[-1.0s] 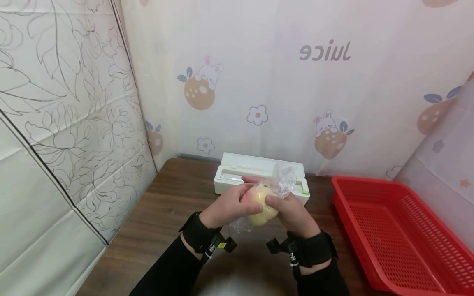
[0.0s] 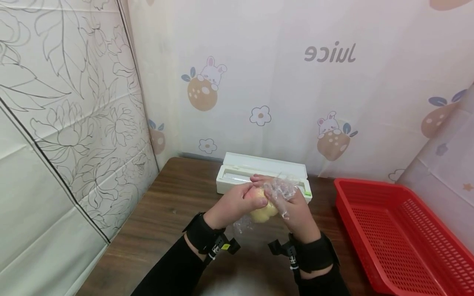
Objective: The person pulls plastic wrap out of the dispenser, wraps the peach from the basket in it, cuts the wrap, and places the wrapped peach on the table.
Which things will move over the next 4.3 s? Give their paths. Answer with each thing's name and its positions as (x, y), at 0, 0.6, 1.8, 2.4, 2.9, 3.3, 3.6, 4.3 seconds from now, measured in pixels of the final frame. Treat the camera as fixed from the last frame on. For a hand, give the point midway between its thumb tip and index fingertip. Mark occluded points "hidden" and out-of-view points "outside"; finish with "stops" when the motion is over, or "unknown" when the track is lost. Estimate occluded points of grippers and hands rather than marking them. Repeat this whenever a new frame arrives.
peach in clear plastic wrap: (262, 204) (258, 204) (257, 203) (260, 201) (259, 198) (257, 197) (256, 192) (254, 192)
left hand: (275, 198) (273, 198) (272, 197) (272, 190) (270, 188) (269, 189) (266, 188) (267, 184)
right hand: (265, 187) (265, 184) (265, 185) (260, 192) (258, 198) (259, 199) (259, 194) (264, 176)

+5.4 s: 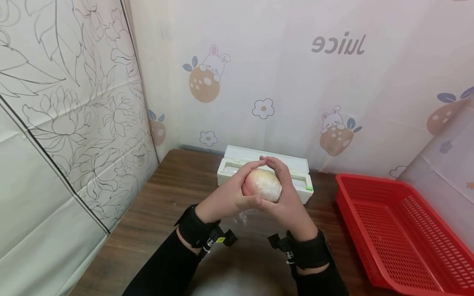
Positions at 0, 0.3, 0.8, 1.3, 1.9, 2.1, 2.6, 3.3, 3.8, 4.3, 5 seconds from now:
peach in clear plastic wrap: (262, 187) (250, 175) (259, 183) (260, 186) (258, 189) (259, 192) (266, 193) (268, 196) (260, 183) (263, 185) (261, 188)
left hand: (274, 179) (266, 170) (265, 165) (272, 171) (274, 178) (276, 179) (276, 178) (289, 195) (268, 167) (274, 179) (273, 180)
right hand: (264, 180) (282, 165) (259, 185) (256, 189) (257, 190) (260, 190) (266, 178) (278, 173) (271, 174) (274, 170) (268, 176)

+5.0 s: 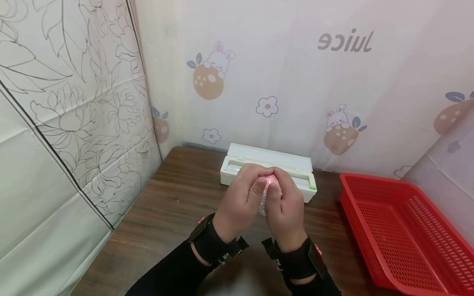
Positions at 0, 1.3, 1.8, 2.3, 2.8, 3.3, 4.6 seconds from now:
peach in clear plastic wrap: (267, 187) (261, 186) (266, 181) (267, 184) (256, 182) stops
left hand: (279, 179) (272, 173) (275, 168) (285, 180) (271, 172) (272, 174) (271, 176)
right hand: (273, 175) (264, 179) (277, 171) (281, 171) (264, 180) (268, 178) (262, 177)

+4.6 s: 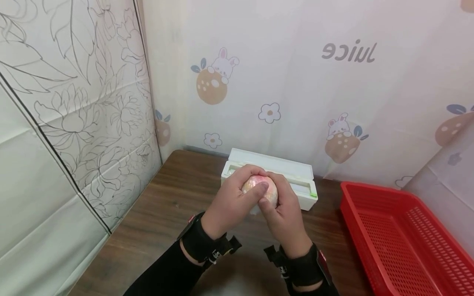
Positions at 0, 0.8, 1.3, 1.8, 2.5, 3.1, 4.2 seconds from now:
peach in clear plastic wrap: (260, 192) (259, 192) (259, 192) (269, 183) (266, 196) (262, 220) (262, 226)
left hand: (275, 183) (275, 183) (275, 183) (276, 180) (273, 196) (268, 220) (265, 225)
right hand: (265, 184) (265, 184) (264, 183) (279, 177) (280, 193) (276, 217) (274, 226)

